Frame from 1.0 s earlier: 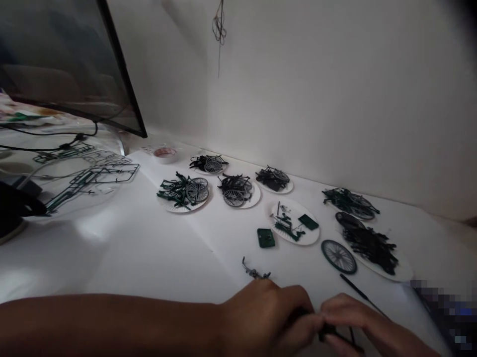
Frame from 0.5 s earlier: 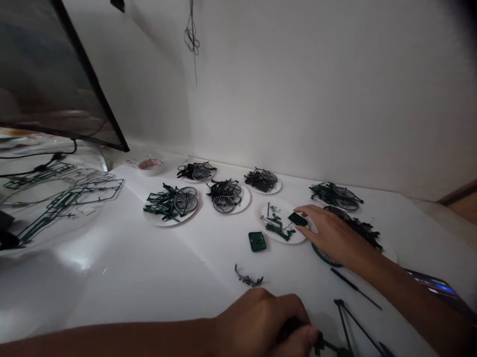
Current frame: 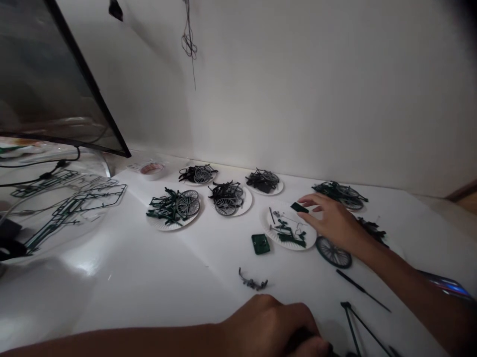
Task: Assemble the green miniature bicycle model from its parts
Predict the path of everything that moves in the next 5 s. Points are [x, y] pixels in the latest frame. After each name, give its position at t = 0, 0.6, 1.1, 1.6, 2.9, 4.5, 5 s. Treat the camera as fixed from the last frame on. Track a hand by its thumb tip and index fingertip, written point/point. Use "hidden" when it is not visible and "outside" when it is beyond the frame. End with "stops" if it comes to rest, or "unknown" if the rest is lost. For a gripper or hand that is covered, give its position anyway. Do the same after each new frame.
green bicycle front fork with fender: [328, 350] hidden hidden hidden [304, 294] [318, 307] [321, 315]
small dark green rectangular part: [300, 207] [285, 212] stops
left hand: [323, 351]/[322, 349] outside/[321, 351] outside outside [307, 287]/[303, 311] [319, 317]/[319, 335] [324, 328]/[319, 337]
right hand: [296, 210]/[296, 203] [296, 234]/[287, 232] [294, 226]/[282, 221] [299, 228]/[296, 235] [343, 320]/outside [340, 330]/[368, 339] unknown

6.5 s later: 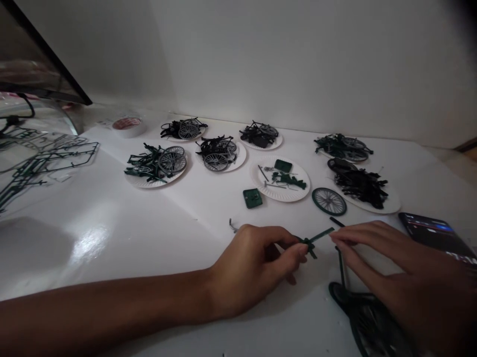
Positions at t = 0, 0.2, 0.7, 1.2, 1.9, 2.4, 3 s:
green bicycle front fork with fender: [308, 243] [309, 242] [308, 243] [305, 238] [305, 239] [299, 228] [297, 223]
tiny metal screw: [330, 235] [316, 240] [312, 243] hidden hidden hidden hidden
left hand: [311, 247]/[307, 261] [310, 246]/[306, 261] [311, 246]/[308, 263] [308, 240]/[307, 259] [306, 240]/[307, 258] [303, 227]/[305, 248] [302, 219]/[303, 244]
right hand: [336, 249]/[330, 242] [329, 251]/[321, 248] [328, 250]/[316, 250] [329, 280]/[308, 260] [324, 269]/[304, 263] [317, 253]/[305, 257] [308, 247]/[303, 250]

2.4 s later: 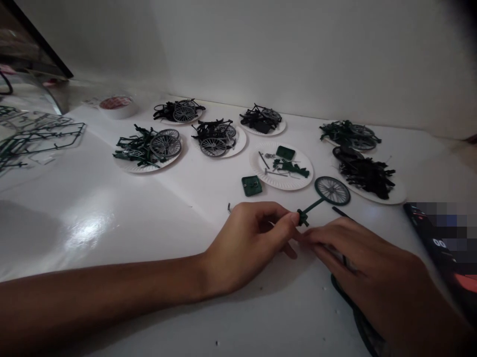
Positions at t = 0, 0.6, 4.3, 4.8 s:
green bicycle front fork with fender: [302, 216] [300, 211] [322, 245] [324, 254]
left hand: [306, 215]/[307, 237] [307, 207]/[305, 233] [332, 260]/[318, 274] [342, 266]/[319, 285]
right hand: [319, 243]/[306, 246] [309, 237]/[303, 240] [327, 250]/[348, 237] [323, 251]/[326, 241]

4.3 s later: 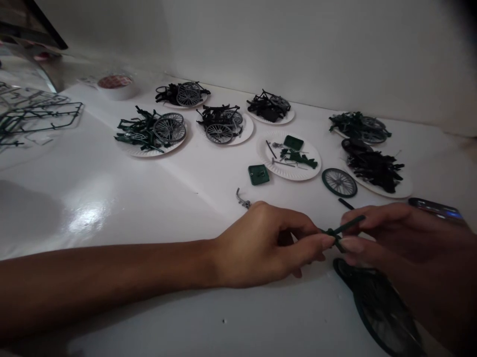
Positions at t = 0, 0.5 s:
left hand: [346, 247]/[327, 261] [358, 252]/[329, 271]
right hand: [335, 239]/[356, 227] [333, 239]/[334, 230]

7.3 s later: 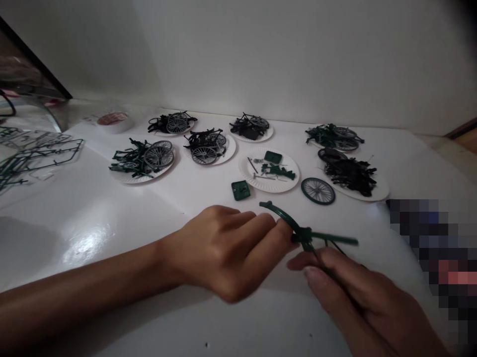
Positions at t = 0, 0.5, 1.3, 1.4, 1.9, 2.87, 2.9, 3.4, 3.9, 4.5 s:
green bicycle front fork with fender: [302, 235] [307, 250] [283, 251] [278, 238] [277, 243] [275, 247] [275, 248] [282, 247] [282, 254] [280, 245]
thin black screwdriver: hidden [339, 277] [334, 245] [332, 249] [326, 262] [329, 265] [328, 264] [338, 265] [337, 267] [333, 264]
left hand: [278, 242]/[271, 250] [283, 261]/[275, 272] [304, 281]/[286, 248] [302, 266]/[281, 241] [301, 269]/[278, 242] [301, 279]/[274, 249] [301, 279]/[275, 250] [307, 279]/[281, 249] [301, 273]/[289, 256] [306, 277]/[281, 248]

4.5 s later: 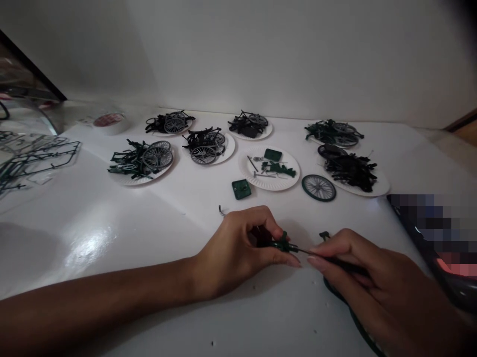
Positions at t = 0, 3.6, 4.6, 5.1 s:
green bicycle front fork with fender: [282, 243] [279, 230] [288, 237] [282, 250]
thin black screwdriver: [335, 261] [326, 236] [325, 226] [322, 223]
left hand: [309, 274]/[283, 247] [284, 208]/[299, 245] [292, 226]/[287, 233] [281, 244]/[281, 245]
right hand: [310, 254]/[310, 267] [334, 253]/[342, 259] [322, 229]/[318, 231] [319, 233]/[312, 231]

